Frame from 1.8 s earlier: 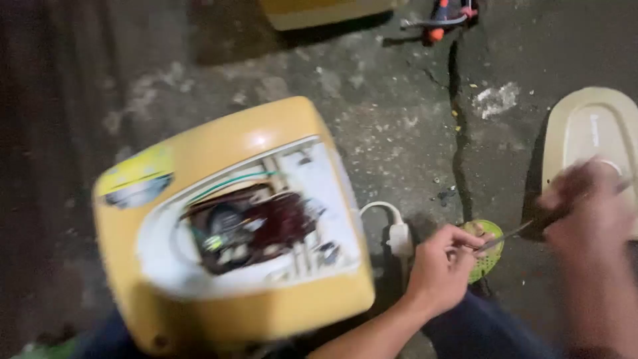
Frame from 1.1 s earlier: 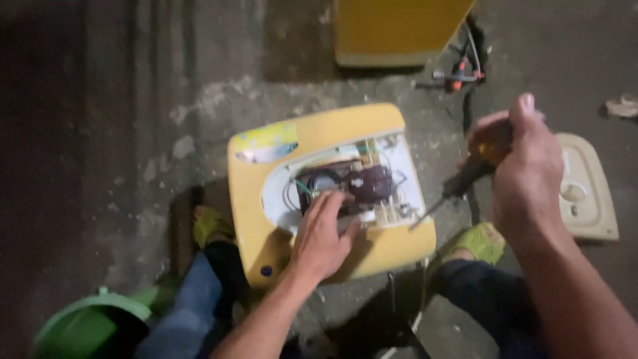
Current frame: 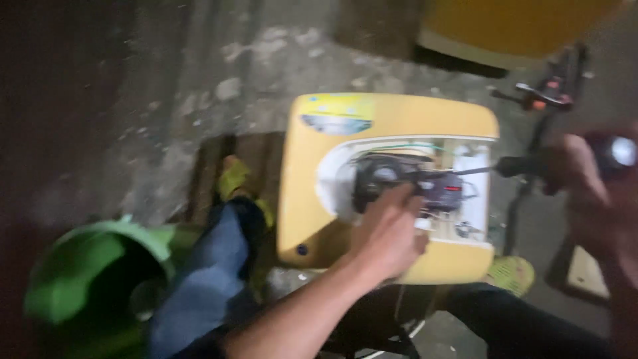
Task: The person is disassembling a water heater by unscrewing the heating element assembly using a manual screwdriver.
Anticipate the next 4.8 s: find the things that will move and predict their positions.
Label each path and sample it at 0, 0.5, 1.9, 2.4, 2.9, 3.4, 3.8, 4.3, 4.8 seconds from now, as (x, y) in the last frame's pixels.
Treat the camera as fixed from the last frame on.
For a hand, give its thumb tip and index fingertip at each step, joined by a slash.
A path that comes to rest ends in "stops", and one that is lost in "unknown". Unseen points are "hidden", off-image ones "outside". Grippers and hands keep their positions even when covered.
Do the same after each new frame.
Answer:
screwdriver with black and amber handle: (523, 166) (539, 175) (520, 158) (512, 159) (496, 158) (506, 156) (504, 159) (508, 159) (507, 164)
left hand: (423, 238)/(422, 202) (425, 232)/(420, 195) (426, 227)/(417, 199) stops
right hand: (565, 141)/(567, 149) (571, 143)/(580, 154) (520, 144)/(536, 142) (505, 137)/(542, 126) (497, 166)/(505, 161) (514, 165)/(511, 129) (517, 165)/(515, 132) (511, 156)/(526, 121) (525, 139)/(526, 132)

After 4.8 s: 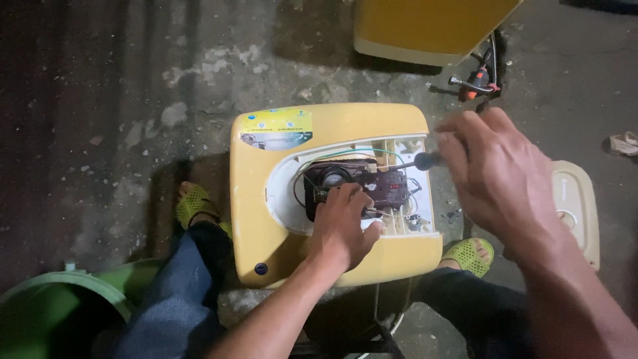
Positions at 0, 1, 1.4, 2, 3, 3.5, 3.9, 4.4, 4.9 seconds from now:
right hand: (439, 135)/(443, 128) (435, 162)/(453, 126) (429, 163)/(441, 136) (442, 142)/(446, 140) (446, 157)/(450, 131) (427, 153)/(448, 134) (429, 154)/(445, 128) (434, 143)/(450, 141) (429, 146)/(464, 130)

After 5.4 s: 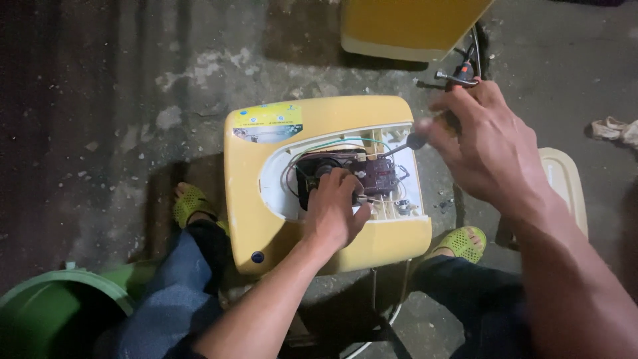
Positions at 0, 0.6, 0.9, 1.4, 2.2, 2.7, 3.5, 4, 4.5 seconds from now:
screwdriver with black and amber handle: (423, 137) (421, 139) (421, 132) (424, 136) (423, 138) (421, 135) (436, 130) (433, 127) (463, 107)
left hand: (364, 204)/(358, 189) (366, 205)/(358, 190) (365, 205)/(359, 192) (364, 206)/(358, 192) (366, 205)/(358, 194) (369, 204)/(359, 194) (401, 130)/(386, 152) (395, 136)/(382, 148) (385, 147)/(391, 149)
right hand: (430, 120)/(435, 114) (436, 121)/(430, 100) (418, 129)/(433, 103) (431, 118)/(441, 103) (434, 139)/(429, 118) (431, 141)/(430, 117) (432, 126)/(452, 91) (423, 122)/(444, 86) (474, 91)/(510, 51)

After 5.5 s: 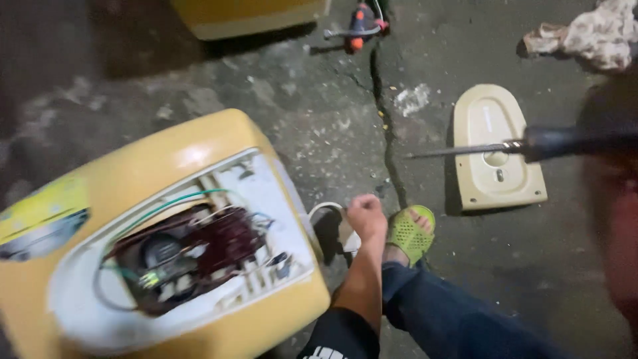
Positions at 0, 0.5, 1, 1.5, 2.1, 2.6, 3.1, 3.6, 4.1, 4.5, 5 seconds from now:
screwdriver with black and amber handle: (454, 148) (536, 135) (268, 252) (209, 237) (196, 253) (191, 253) (170, 263) (203, 231) (209, 263) (219, 266) (212, 296)
left hand: (371, 198)/(374, 198) (399, 210)/(407, 211) (367, 336)/(365, 337) (256, 297)/(244, 274) (233, 320)/(204, 256) (228, 329)/(190, 260) (237, 327)/(207, 261) (241, 332)/(211, 256) (245, 317)/(216, 259) (249, 315)/(213, 259) (248, 310)/(217, 270)

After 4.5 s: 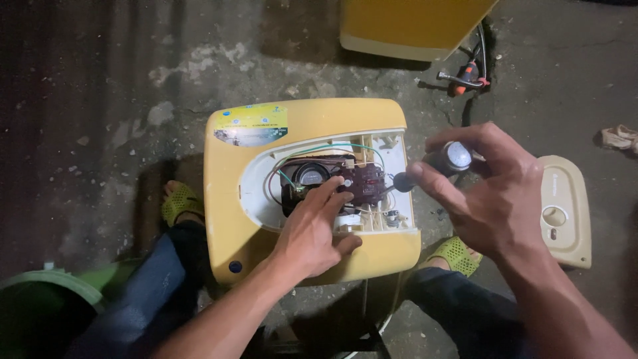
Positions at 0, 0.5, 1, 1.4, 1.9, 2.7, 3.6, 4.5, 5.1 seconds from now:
screwdriver with black and amber handle: (421, 173) (400, 192) (421, 196) (398, 201) (410, 187) (404, 184) (398, 175) (410, 187) (399, 184)
left hand: (360, 242)/(347, 193) (359, 239)/(349, 201) (402, 207)/(405, 206) (385, 213)/(398, 202) (399, 200)/(387, 189) (410, 196)/(401, 191) (398, 201)/(387, 175) (398, 199)/(399, 201) (403, 183)/(383, 175)
right hand: (414, 164)/(435, 145) (391, 204)/(398, 173) (391, 198)/(424, 194) (393, 216)/(402, 207) (395, 186)/(417, 191) (379, 194)/(412, 170) (390, 190)/(394, 166) (390, 190)/(389, 175) (379, 200)/(390, 180)

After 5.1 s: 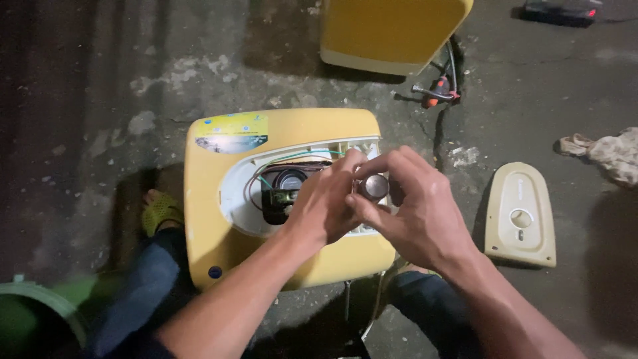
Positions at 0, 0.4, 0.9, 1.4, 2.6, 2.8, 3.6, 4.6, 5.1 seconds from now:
screwdriver with black and amber handle: (372, 186) (385, 185) (387, 184) (382, 181) (377, 178) (374, 186) (361, 177) (261, 161) (266, 162)
left hand: (377, 186)/(359, 179) (383, 204)/(367, 183) (368, 212)/(376, 173) (374, 202)/(383, 168) (375, 210)/(373, 155) (379, 202)/(373, 159) (364, 204)/(364, 187) (283, 184)/(277, 167) (285, 188)/(282, 165)
right hand: (353, 201)/(363, 182) (362, 190)/(370, 178) (361, 186)/(372, 177) (357, 182)/(366, 172) (356, 184)/(369, 167) (350, 190)/(366, 169) (432, 138)/(407, 138) (347, 210)/(351, 169) (344, 213)/(342, 164)

